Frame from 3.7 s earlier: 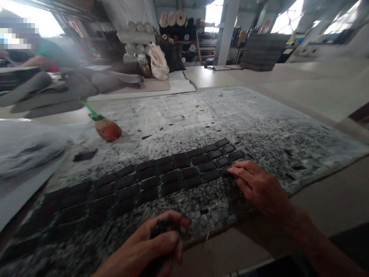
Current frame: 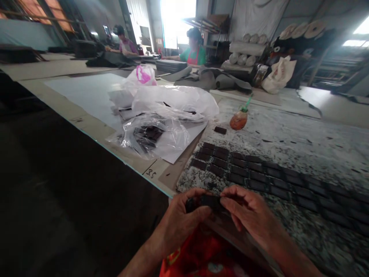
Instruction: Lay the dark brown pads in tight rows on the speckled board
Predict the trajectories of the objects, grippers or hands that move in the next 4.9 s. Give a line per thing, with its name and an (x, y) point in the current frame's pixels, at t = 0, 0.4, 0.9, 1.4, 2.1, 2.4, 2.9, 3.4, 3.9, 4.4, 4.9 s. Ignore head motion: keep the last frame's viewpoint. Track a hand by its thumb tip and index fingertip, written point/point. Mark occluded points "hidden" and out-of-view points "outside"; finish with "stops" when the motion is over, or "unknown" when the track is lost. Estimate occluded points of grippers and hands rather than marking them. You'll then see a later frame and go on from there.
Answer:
dark brown pad: (211, 203) (211, 186) (196, 172) (195, 170) stops
dark brown pad: hidden hidden hidden hidden hidden hidden (208, 201) (243, 185) (233, 184) (238, 187) (238, 187)
small stack of dark brown pads: (193, 205) (182, 200) (170, 201) (176, 196) (179, 200) (180, 199) (198, 197) (194, 196) (198, 195) (212, 194) hidden
left hand: (215, 207)/(214, 201) (197, 200)/(197, 199) (180, 199)/(182, 200) (190, 192)/(189, 193) (197, 193)/(197, 193) (187, 176)/(191, 174) (196, 174)/(196, 167) (191, 177)/(194, 168) (197, 176)/(201, 168) (205, 174)/(215, 169) (211, 181)/(219, 175)
right hand: (221, 198)/(219, 202) (217, 183)/(218, 187) (203, 169)/(200, 171) (200, 179)/(198, 182) (222, 176)/(220, 178) (218, 184)/(216, 184) (210, 210)/(204, 198) (247, 193)/(242, 192) (241, 186)/(235, 190) (221, 212)/(217, 198) (251, 201)/(246, 202)

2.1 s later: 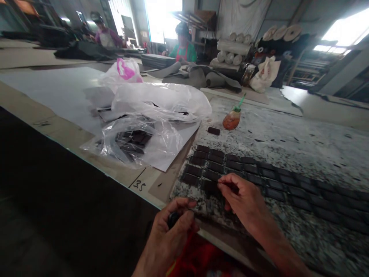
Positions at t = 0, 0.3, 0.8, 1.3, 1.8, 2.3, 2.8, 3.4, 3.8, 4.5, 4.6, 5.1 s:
dark brown pad: hidden hidden (208, 217) (243, 193) (232, 190) (237, 194) stops
dark brown pad: hidden hidden hidden hidden hidden hidden (240, 198) (254, 201) (265, 202) stops
dark brown pad: hidden hidden hidden hidden hidden hidden (218, 212) (220, 210) (236, 213) (269, 204) (284, 206) (297, 226)
small stack of dark brown pads: (175, 219) (175, 218) (196, 213) (191, 211) (196, 209) (211, 208) hidden hidden hidden hidden hidden hidden
left hand: (195, 208)/(194, 206) (182, 189)/(186, 185) (193, 185)/(192, 177) (186, 189)/(189, 178) (194, 187)/(197, 177) (203, 184)/(213, 178) (209, 192)/(218, 185) (213, 191)/(220, 184) (225, 192)/(239, 187) (233, 197)/(245, 190) (229, 197)/(242, 189) (288, 220)/(276, 208)
right hand: (220, 184)/(218, 185) (217, 196)/(215, 194) (210, 227)/(203, 214) (248, 203)/(243, 201) (241, 194)/(234, 197) (222, 227)/(217, 211) (253, 211)/(248, 212) (271, 203)/(260, 199) (250, 232)/(242, 221) (282, 214)/(278, 216) (295, 212)/(288, 213) (311, 230)/(304, 234)

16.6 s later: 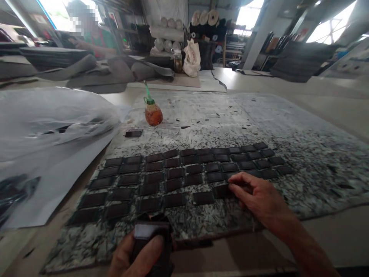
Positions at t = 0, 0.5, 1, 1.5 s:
thick stack of dark brown pads: hidden hidden (174, 239) (200, 235)
right hand: (231, 185)/(228, 186) (214, 201)/(205, 195) (207, 210)/(200, 209) (216, 222)/(209, 215)

